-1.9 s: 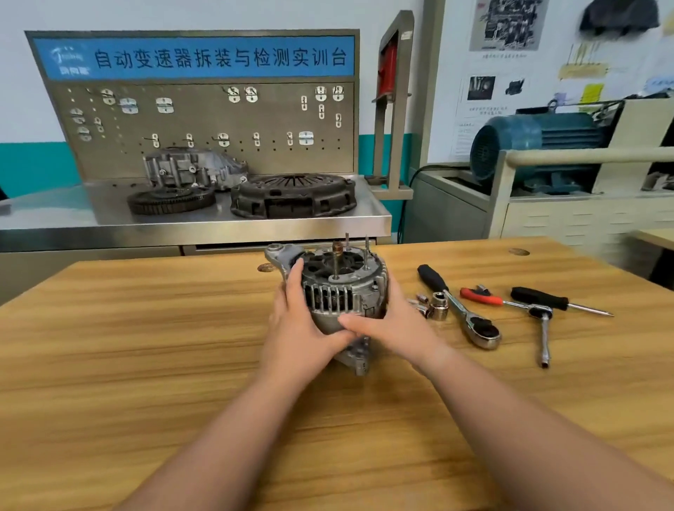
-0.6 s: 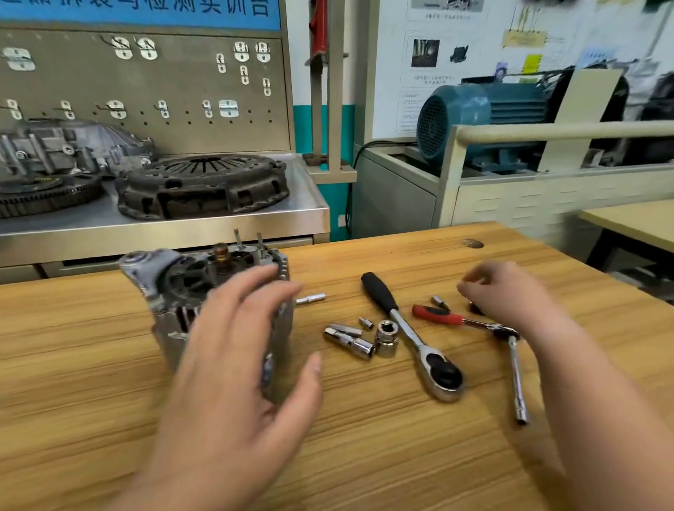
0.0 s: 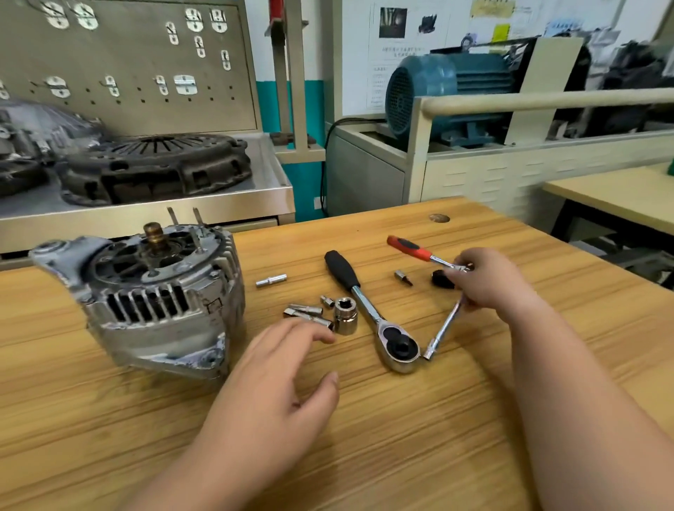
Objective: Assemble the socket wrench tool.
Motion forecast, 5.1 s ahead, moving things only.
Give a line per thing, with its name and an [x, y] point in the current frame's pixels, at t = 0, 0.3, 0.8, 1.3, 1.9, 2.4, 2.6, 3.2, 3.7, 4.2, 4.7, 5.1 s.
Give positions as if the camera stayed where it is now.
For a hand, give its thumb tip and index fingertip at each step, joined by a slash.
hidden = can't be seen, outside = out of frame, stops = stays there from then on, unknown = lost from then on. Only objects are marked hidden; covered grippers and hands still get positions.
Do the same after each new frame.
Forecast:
silver generator housing: [160, 300] [160, 300] [160, 300] [160, 300] [160, 300] [178, 305] [180, 306] [183, 306] [184, 306] [185, 306] [166, 298] [166, 298]
red-handled ratchet wrench with extension bar: [451, 266] [448, 218] [369, 253] [325, 188] [212, 115] [179, 133] [169, 134] [155, 140] [165, 138] [136, 139] [220, 105] [319, 131]
short chrome socket: [430, 353] [392, 324] [327, 323] [231, 321] [146, 259] [136, 271] [135, 274] [145, 277] [166, 276] [160, 280] [178, 274] [271, 263]
left hand: [343, 378]/[351, 348] [353, 361]/[359, 330] [334, 337]/[321, 391] [276, 313]/[282, 317] [71, 223]/[74, 222] [97, 258]/[112, 239] [97, 259]/[115, 244] [90, 260]/[118, 251] [88, 261]/[119, 249] [86, 262]/[120, 245] [98, 213]/[135, 216] [289, 262]/[273, 311]
right hand: [445, 268]/[450, 276] [435, 219]/[432, 232] [356, 250]/[356, 265] [322, 185]/[317, 174] [214, 86]/[208, 93] [184, 101]/[169, 119] [175, 97]/[161, 122] [161, 97]/[145, 123] [172, 104]/[161, 129] [142, 104]/[128, 131] [229, 77]/[228, 93] [317, 108]/[320, 118]

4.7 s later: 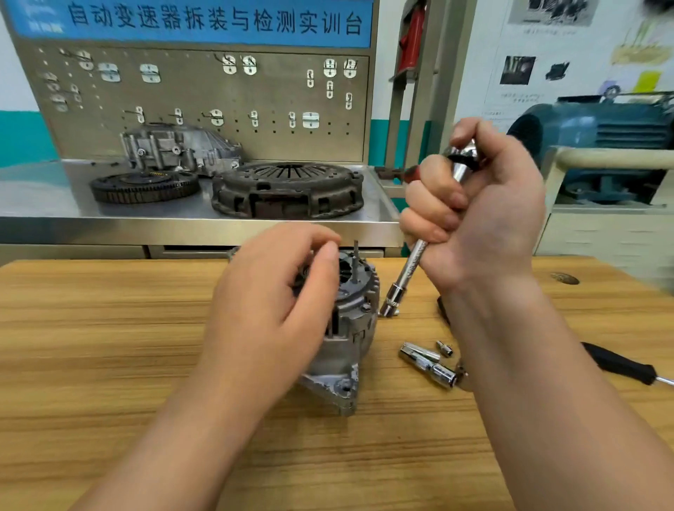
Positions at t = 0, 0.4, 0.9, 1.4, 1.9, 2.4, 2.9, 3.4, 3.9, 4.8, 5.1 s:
red-handled ratchet wrench with extension bar: [461, 163] [524, 189] [549, 185] [588, 183] [563, 193] [581, 214] [584, 218] [571, 208] [597, 201] [561, 157] [451, 132]
short chrome socket: [389, 308] [457, 312] [450, 314] [471, 416] [454, 397] stops
slim stepped deep socket: [389, 313] [389, 313] [389, 313] [389, 313] [411, 308] [436, 301] [464, 294] [494, 302] [501, 295] [474, 279] [392, 271]
left hand: [336, 243]/[355, 248] [469, 312]/[452, 359] [466, 308]/[458, 378] [481, 412]/[456, 418] [462, 320]/[455, 310] [383, 314]/[380, 309] [466, 297]/[467, 294] [484, 310]/[493, 307] [494, 302]/[499, 295] [492, 285]/[465, 278] [346, 213]/[349, 222]
right hand: [454, 136]/[460, 151] [517, 165]/[529, 176] [532, 164]/[552, 175] [578, 159]/[594, 165] [548, 175]/[568, 184] [567, 197]/[580, 204] [571, 200]/[586, 210] [558, 190]/[574, 205] [589, 180]/[604, 187] [555, 124]/[564, 142] [440, 108]/[443, 116]

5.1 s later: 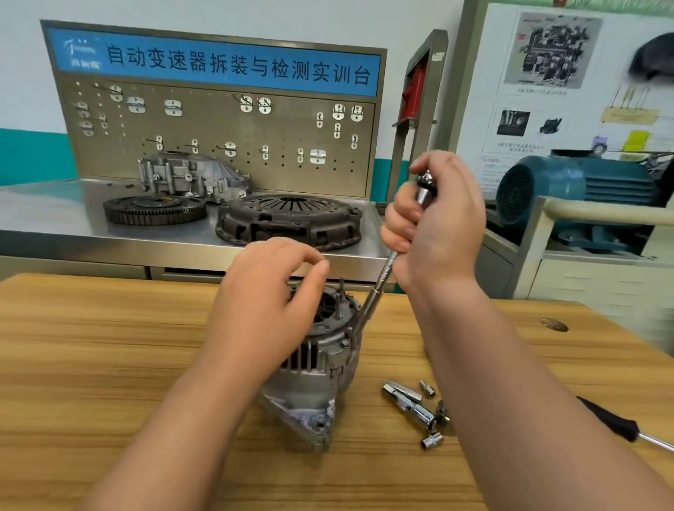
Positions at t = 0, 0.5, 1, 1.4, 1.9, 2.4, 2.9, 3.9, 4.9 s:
silver generator housing: [316, 356] [304, 357] [301, 358] [308, 351] stops
red-handled ratchet wrench with extension bar: [425, 190] [389, 202] [344, 197] [461, 216] [606, 246] [604, 249] [610, 251] [589, 259] [605, 245]
slim stepped deep socket: [366, 312] [353, 320] [340, 324] [370, 329] [409, 372] [451, 458] [429, 454] stops
deep chrome socket: [405, 392] [405, 392] [405, 392] [405, 392] [405, 392] [405, 392] [427, 379] [500, 333] [486, 317]
left hand: [328, 256]/[332, 263] [293, 271]/[308, 288] [287, 274]/[310, 286] [349, 269]/[365, 277] [431, 375]/[405, 404] [478, 461]/[448, 439] [415, 381]/[415, 370] [486, 344]/[504, 331] [477, 328]/[494, 325]
right hand: [417, 168]/[417, 177] [382, 186]/[380, 194] [338, 169]/[333, 188] [456, 188]/[456, 204] [596, 226]/[608, 251] [595, 228]/[614, 246] [599, 233]/[619, 251] [590, 240]/[596, 258] [600, 223]/[612, 240]

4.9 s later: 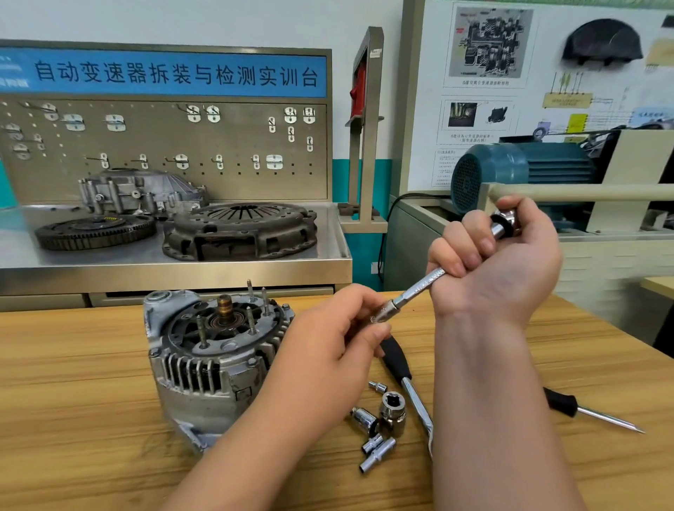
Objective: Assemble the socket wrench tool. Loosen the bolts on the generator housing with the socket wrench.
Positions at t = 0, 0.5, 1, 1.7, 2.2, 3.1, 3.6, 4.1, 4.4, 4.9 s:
silver generator housing: [216, 363] [216, 363] [216, 363] [212, 380] [216, 381] [203, 387] [198, 380] [205, 383] [196, 383] [207, 381]
red-handled ratchet wrench with extension bar: [500, 227] [467, 212] [297, 177] [224, 209] [241, 206] [203, 205] [251, 198] [198, 207] [192, 208] [217, 201]
deep chrome socket: [383, 313] [359, 304] [244, 324] [235, 349] [244, 346] [203, 359] [206, 360] [180, 361] [177, 353] [185, 341]
left hand: [386, 324]/[399, 320] [366, 309]/[368, 322] [284, 311]/[263, 312] [267, 322]/[257, 316] [279, 302]/[268, 325] [249, 315]/[246, 337] [242, 312]/[241, 333] [249, 323]/[249, 331] [237, 323]/[231, 316] [244, 329]/[236, 332]
right hand: [496, 204]/[503, 220] [469, 189]/[469, 202] [288, 146]/[278, 165] [218, 179]/[204, 199] [241, 158]/[225, 198] [188, 179]/[172, 197] [246, 188]/[260, 173] [210, 149]/[161, 201] [168, 175]/[116, 184] [217, 143]/[155, 204]

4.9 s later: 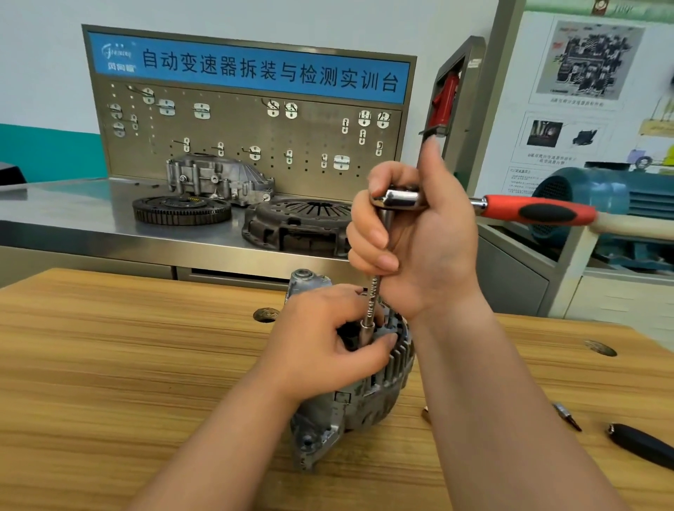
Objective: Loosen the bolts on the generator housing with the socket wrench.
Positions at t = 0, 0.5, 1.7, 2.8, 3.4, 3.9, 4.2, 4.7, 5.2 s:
red-handled ratchet wrench with extension bar: [419, 201] [402, 200] [406, 200] [406, 201] [404, 200] [400, 196] [386, 209] [399, 197] [396, 197]
deep chrome socket: [365, 337] [353, 332] hidden [355, 358] [346, 358] stops
left hand: [392, 332]/[370, 332] [388, 315]/[379, 325] [379, 304]/[396, 300] [372, 309]/[382, 325] [369, 304]/[367, 337] [355, 304]/[371, 320] [362, 312]/[365, 336] [365, 306]/[366, 334] [362, 304]/[369, 326]
right hand: [417, 143]/[376, 198] [384, 149]/[360, 193] [389, 171]/[354, 160] [395, 174]/[364, 157] [397, 178]/[370, 140] [403, 176]/[344, 175] [349, 189]/[336, 144] [388, 174]/[368, 135] [401, 177]/[358, 148]

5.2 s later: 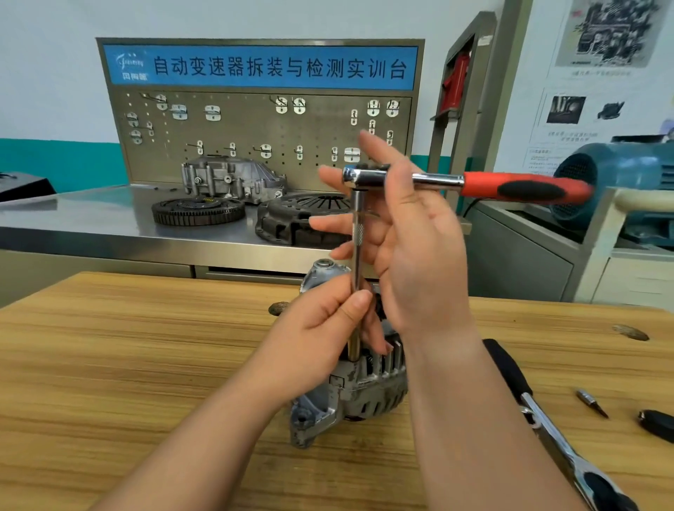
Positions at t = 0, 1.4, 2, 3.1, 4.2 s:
red-handled ratchet wrench with extension bar: [395, 180] [379, 194] [406, 187] [394, 191] [383, 188]
left hand: [367, 291]/[376, 314] [375, 293]/[400, 329] [377, 286]/[382, 324] [379, 292]/[388, 319] [378, 286]/[391, 318]
right hand: [395, 158]/[352, 132] [342, 170]/[337, 107] [377, 148]/[359, 101] [349, 170]/[348, 123] [351, 169]/[343, 111]

